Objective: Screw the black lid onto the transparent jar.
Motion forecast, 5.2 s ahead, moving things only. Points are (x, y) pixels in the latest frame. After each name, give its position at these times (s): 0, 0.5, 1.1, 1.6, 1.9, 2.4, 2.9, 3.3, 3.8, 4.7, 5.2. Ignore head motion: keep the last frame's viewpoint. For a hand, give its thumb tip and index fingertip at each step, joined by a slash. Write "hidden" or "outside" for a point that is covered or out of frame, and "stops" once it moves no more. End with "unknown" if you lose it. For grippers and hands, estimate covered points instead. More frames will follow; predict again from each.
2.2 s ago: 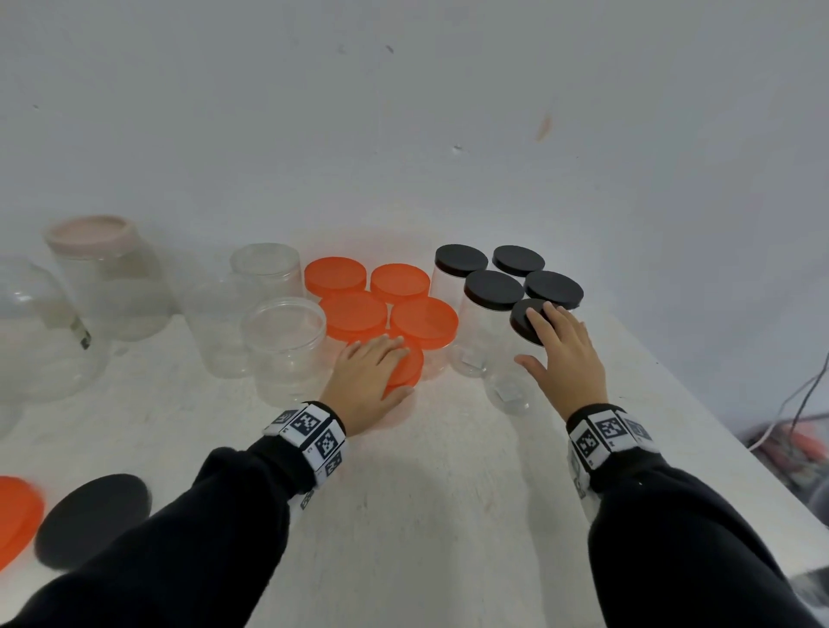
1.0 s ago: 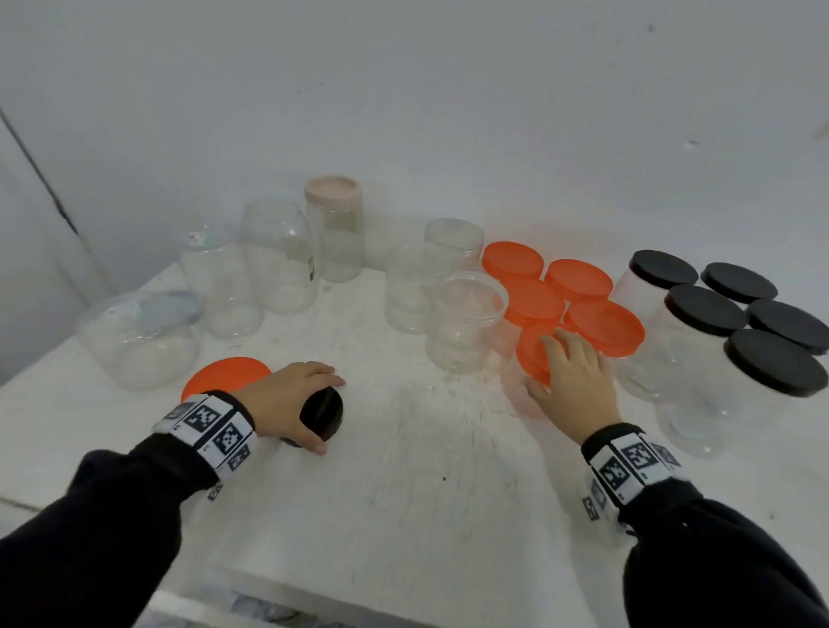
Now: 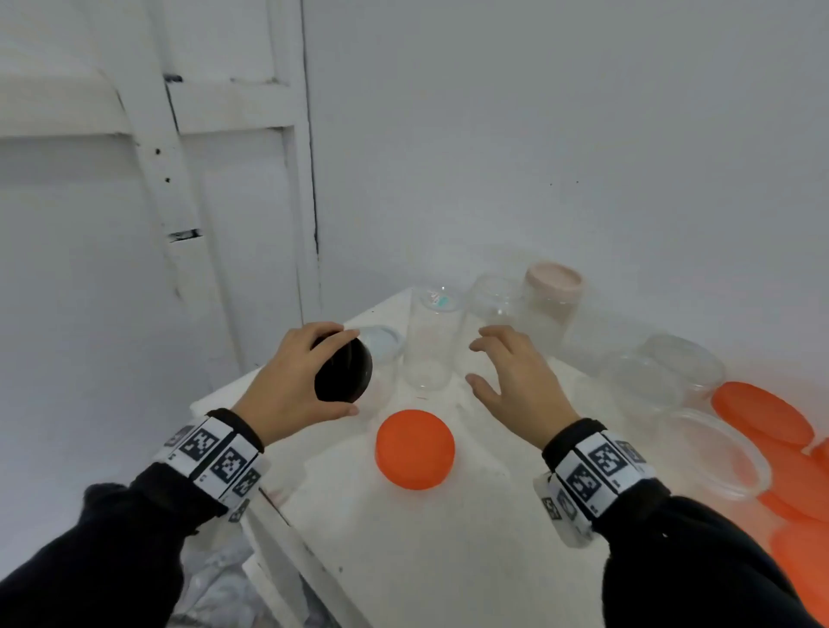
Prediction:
black lid: (343, 368) (273, 359) (289, 367) (343, 375) (393, 388) (460, 411) (550, 438) (666, 482) (754, 524) (772, 552) (751, 551)
tall slim transparent jar: (433, 339) (433, 339) (435, 354) (495, 388) (531, 428) (564, 474) (612, 507) (671, 551) (711, 587) (689, 579) (672, 581)
left hand: (360, 412)/(357, 330) (294, 397)/(293, 320) (308, 406)/(315, 329) (358, 416)/(367, 339) (405, 432)/(417, 350) (467, 457)/(484, 369) (554, 488)/(560, 386) (669, 532)/(672, 425) (749, 573)/(756, 475) outside/(736, 454) (754, 625)/(725, 500)
right hand: (470, 377)/(474, 350) (430, 351)/(448, 322) (437, 369)/(435, 299) (526, 430)/(538, 369) (542, 478)/(572, 405) (584, 538)/(627, 468) (616, 589)/(672, 517) (664, 626)/(729, 552) (684, 627)/(742, 557) (749, 623)/(787, 506) (733, 586)/(674, 459)

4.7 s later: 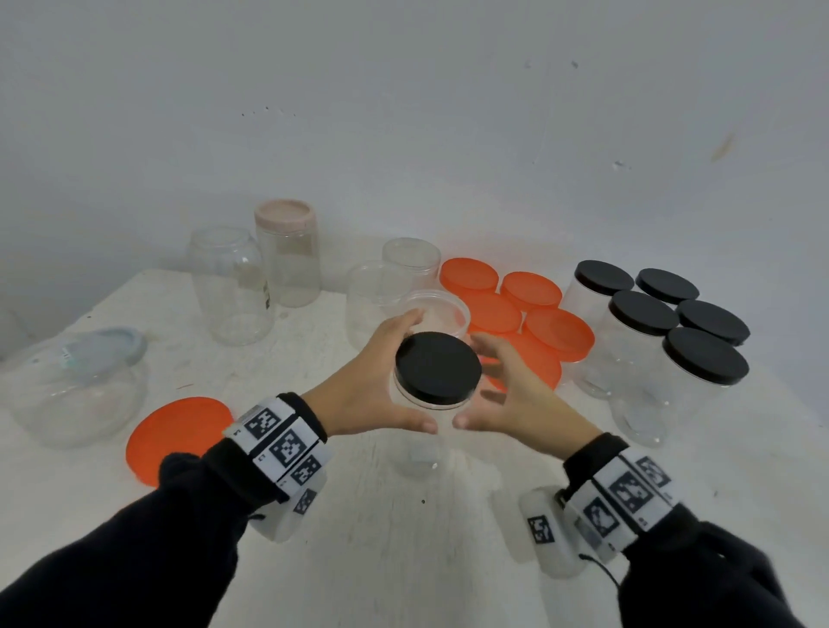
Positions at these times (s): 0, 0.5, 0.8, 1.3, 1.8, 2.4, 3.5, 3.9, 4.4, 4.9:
black lid: (438, 366) (431, 372) (435, 374) (434, 376) (437, 382) (436, 388) (437, 392) (434, 396) stops
tall slim transparent jar: (429, 414) (424, 424) (426, 424) (426, 426) (428, 434) (427, 439) (429, 443) (425, 445) stops
left hand: (445, 428)/(427, 310) (455, 421)/(435, 346) (454, 421)/(442, 353) (455, 427)/(442, 360) (448, 437)/(445, 369) (459, 444)/(444, 368) (458, 445)/(442, 371) (457, 447)/(443, 374) stops
right hand: (446, 421)/(464, 332) (440, 403)/(390, 333) (464, 402)/(388, 357) (453, 416)/(391, 357) (402, 403)/(439, 356) (406, 413)/(424, 360) (412, 420)/(413, 364) (439, 435)/(389, 370) (436, 440)/(387, 375) (434, 442)/(386, 375)

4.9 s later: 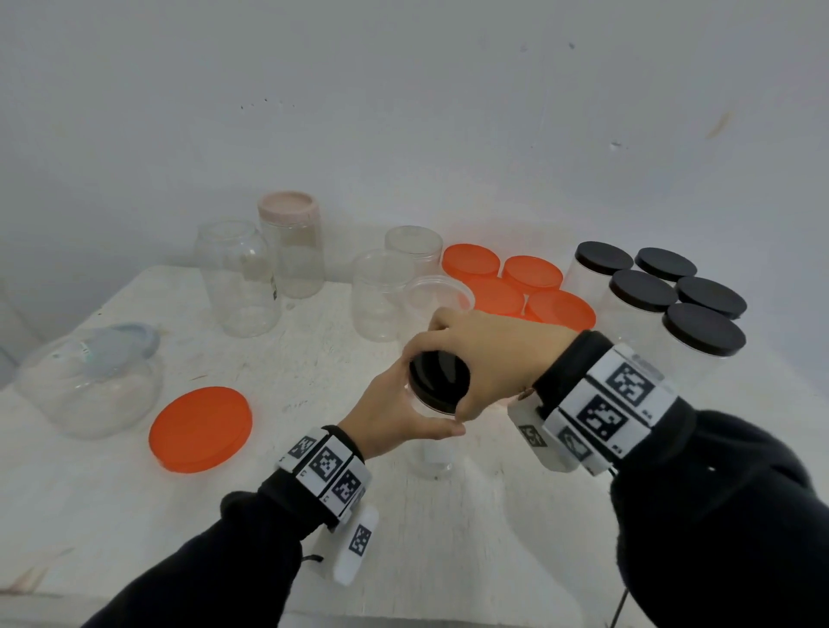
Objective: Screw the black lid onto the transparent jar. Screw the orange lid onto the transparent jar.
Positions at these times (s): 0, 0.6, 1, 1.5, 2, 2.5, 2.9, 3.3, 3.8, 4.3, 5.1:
black lid: (443, 379) (447, 378) (446, 378) (446, 378) (444, 378) (491, 384) (614, 363) (625, 328) (623, 317) stops
tall slim transparent jar: (437, 427) (440, 427) (440, 427) (439, 429) (438, 430) (483, 435) (588, 409) (601, 375) (596, 364) stops
orange lid: (199, 429) (199, 429) (199, 429) (199, 429) (199, 429) (199, 429) (199, 429) (199, 429) (199, 429) (199, 429) (214, 421)
left hand: (467, 426)/(450, 357) (470, 427)/(448, 351) (470, 429)/(448, 354) (469, 430)/(447, 354) (470, 429)/(452, 360) (486, 443)/(483, 369) (534, 408)/(527, 363) (545, 370)/(542, 319) (542, 369)/(538, 333) (349, 388)/(338, 361) (239, 459)/(203, 383)
right hand: (447, 417)/(398, 356) (407, 388)/(423, 343) (423, 400)/(410, 347) (427, 410)/(411, 348) (416, 408)/(411, 350) (472, 414)/(462, 359) (591, 398)/(593, 331) (604, 393)/(613, 330) (598, 368)/(610, 313) (497, 365)/(493, 324) (434, 323)/(411, 298)

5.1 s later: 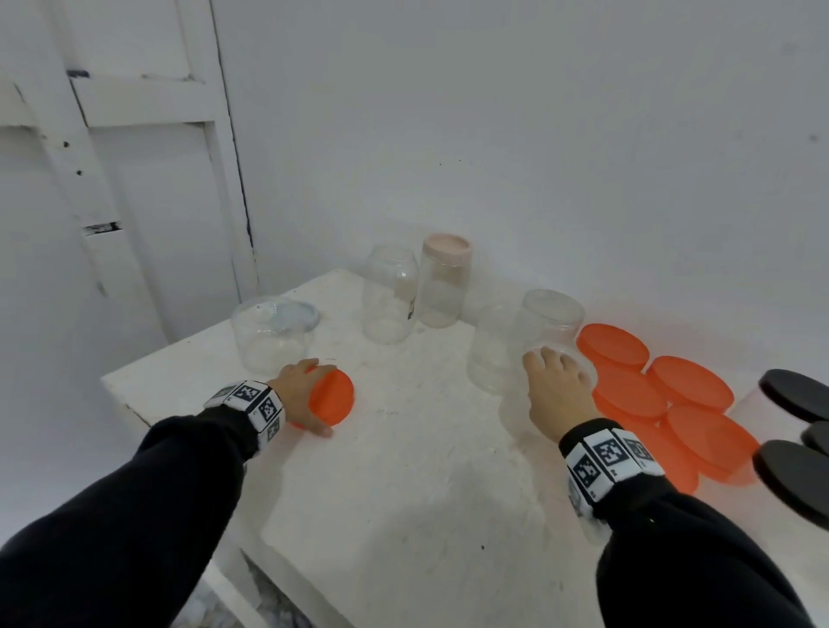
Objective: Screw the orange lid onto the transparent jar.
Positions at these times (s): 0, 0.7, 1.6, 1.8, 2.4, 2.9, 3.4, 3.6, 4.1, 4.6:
orange lid: (326, 396) (219, 275) (206, 269) (248, 269) (356, 300) (396, 319) (438, 363) (451, 384) (460, 406) (434, 387)
short wide transparent jar: (272, 335) (272, 335) (261, 341) (296, 338) (403, 381) (424, 390) (470, 423) (473, 429) (470, 436) (434, 414)
left hand: (330, 435)/(332, 363) (224, 313)/(226, 242) (209, 298)/(216, 240) (248, 300)/(260, 242) (351, 335)/(370, 273) (391, 357)/(414, 291) (426, 407)/(460, 334) (435, 426)/(475, 355) (442, 441)/(488, 381) (419, 435)/(456, 368)
right hand: (541, 391)/(527, 358) (317, 339)/(326, 308) (258, 367)/(255, 303) (289, 366)/(295, 300) (371, 408)/(422, 353) (394, 420)/(448, 356) (429, 442)/(486, 392) (437, 450)/(483, 398) (429, 444)/(479, 394) (409, 428)/(441, 351)

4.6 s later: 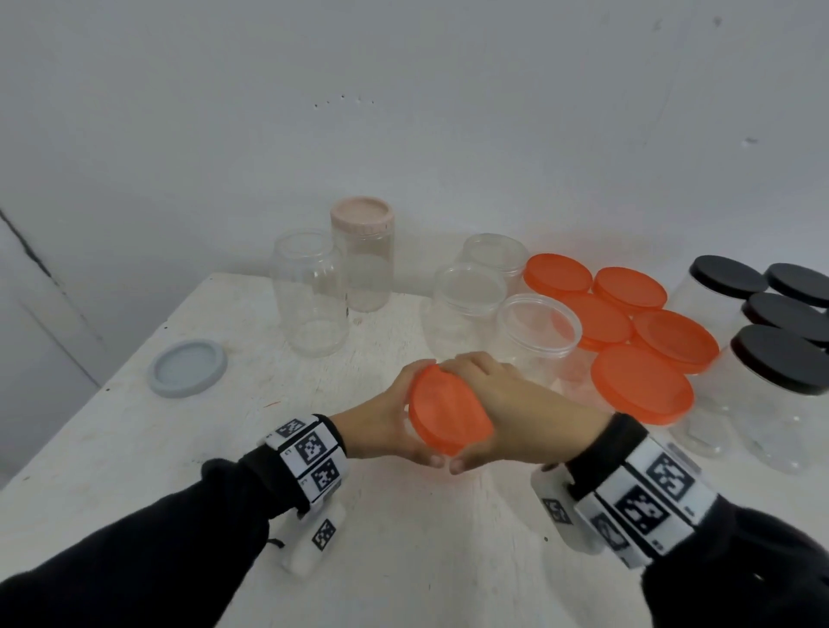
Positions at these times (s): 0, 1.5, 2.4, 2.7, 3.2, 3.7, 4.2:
short wide transparent jar: (443, 427) (445, 439) (447, 442) (451, 444) stops
left hand: (450, 468)/(439, 362) (438, 463)/(448, 379) (447, 469)/(455, 383) (441, 467)/(451, 381) (443, 467)/(452, 381) (441, 471)/(455, 387) (440, 478)/(460, 393)
right hand: (443, 471)/(430, 357) (427, 458)/(412, 371) (458, 469)/(408, 379) (430, 450)/(424, 362) (448, 461)/(420, 367) (427, 471)/(414, 380) (419, 452)/(429, 377)

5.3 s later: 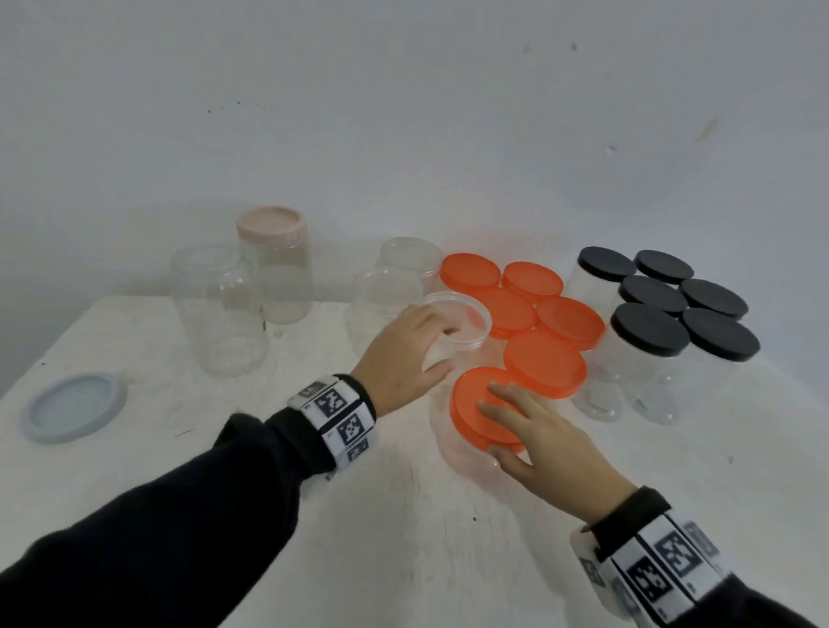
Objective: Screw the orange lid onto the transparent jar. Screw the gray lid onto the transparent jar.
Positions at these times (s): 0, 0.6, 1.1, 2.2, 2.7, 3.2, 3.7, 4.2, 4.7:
orange lid: (490, 408) (483, 390) (475, 357) (482, 350) stops
short wide transparent jar: (477, 440) (475, 422) (466, 389) hidden hidden hidden (428, 396) stops
gray lid: (73, 407) (73, 407) (73, 407) (73, 407) (86, 405) (95, 397) (87, 367) (55, 364) (52, 331)
large rounded transparent jar: (219, 309) (219, 309) (219, 309) (219, 309) (204, 317) (201, 317) (225, 339) (208, 346) (220, 351)
clear tub with translucent lid: (449, 339) (433, 345) (403, 346) (357, 342) stops
left hand: (459, 358)/(457, 330) (450, 357)/(458, 313) (421, 358)/(429, 314) (90, 398)/(88, 368) (91, 446)/(105, 371) (100, 429)/(117, 360) (104, 396)/(101, 325) (83, 394)/(80, 317) (89, 358)/(61, 284)
right hand: (492, 452)/(479, 411) (483, 443)/(474, 395) (462, 384)/(460, 340) (196, 306)/(196, 253) (199, 334)/(174, 259) (206, 338)/(188, 251) (230, 372)/(259, 286) (206, 389)/(258, 334) (202, 402)/(261, 337)

